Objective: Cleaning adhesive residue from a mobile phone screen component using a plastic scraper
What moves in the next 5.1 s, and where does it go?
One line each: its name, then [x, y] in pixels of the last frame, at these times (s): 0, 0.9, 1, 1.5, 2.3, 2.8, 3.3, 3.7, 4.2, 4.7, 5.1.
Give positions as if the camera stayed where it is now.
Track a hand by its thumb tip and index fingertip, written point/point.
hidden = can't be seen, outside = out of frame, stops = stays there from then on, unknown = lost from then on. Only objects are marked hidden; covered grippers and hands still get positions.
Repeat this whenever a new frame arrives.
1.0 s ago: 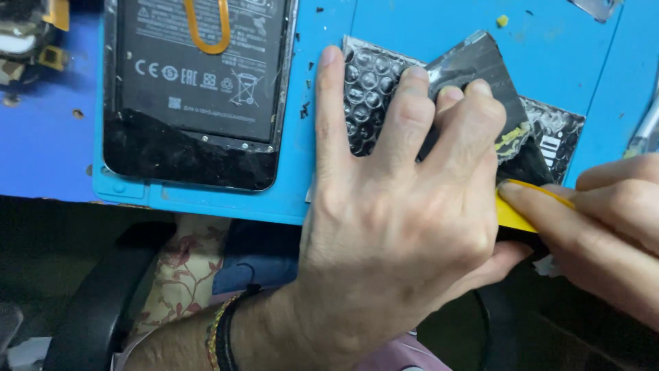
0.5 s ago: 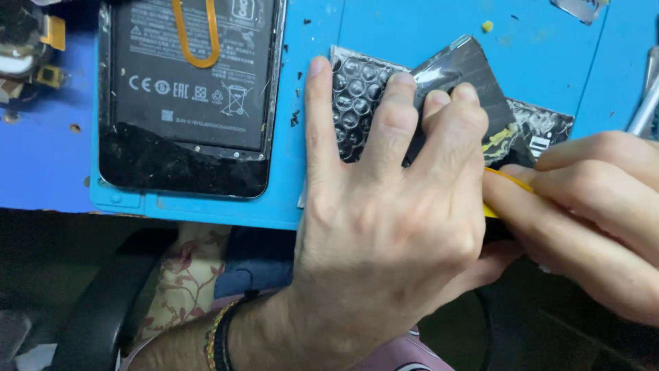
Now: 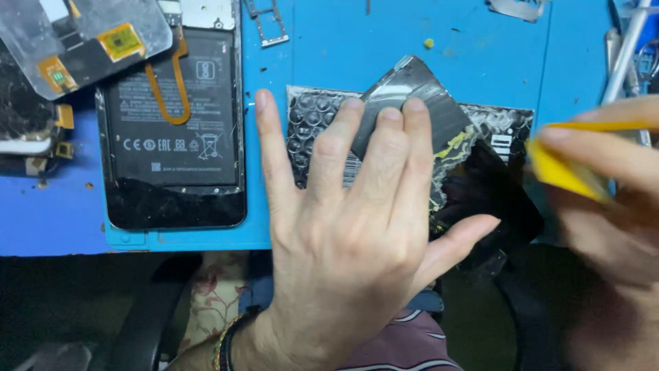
yellow plastic scraper card: hidden [574, 174] [575, 178] [598, 169] [603, 176] [626, 181] outside [520, 51] outside outside [602, 176]
black screen panel with adhesive residue: [453, 160] [466, 177] [465, 175] [462, 162] [458, 192] [465, 198] [448, 203] [384, 211] [373, 192] [385, 183] [379, 188]
black bubble wrap pouch: [407, 155] [407, 155] [407, 155] [407, 155] [407, 155] [407, 155] [411, 184] [410, 182] [405, 172] stops
left hand: [508, 210]/[410, 107] [487, 261]/[504, 245] [490, 264]/[504, 237] [464, 269]/[471, 238] [513, 333]/[512, 329] [506, 327]/[523, 334] [453, 335]/[463, 320] [395, 348]/[416, 304] [375, 327]/[411, 273] [399, 308]/[421, 272] [389, 324]/[417, 274]

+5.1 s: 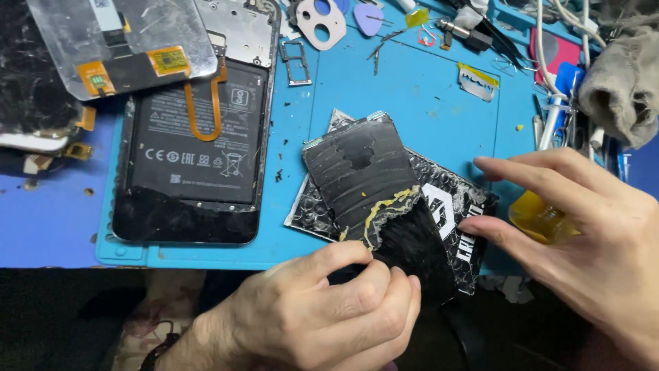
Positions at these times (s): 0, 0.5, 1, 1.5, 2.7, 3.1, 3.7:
yellow plastic scraper card: [542, 214] [569, 213] [579, 237] [547, 223] hidden [484, 357] outside
black screen panel with adhesive residue: [381, 211] [444, 200] [461, 203] [432, 195] [431, 204] stops
black bubble wrap pouch: [396, 202] [450, 190] [455, 201] [427, 192] [428, 206] stops
left hand: [398, 327]/[413, 287] [473, 279]/[470, 268] [492, 301]/[497, 273] [478, 288]/[490, 256] outside outside outside
right hand: [464, 222]/[480, 159] [506, 199]/[518, 202] [508, 234]/[520, 205] [486, 203]/[482, 187] [599, 331]/[591, 255] outside outside

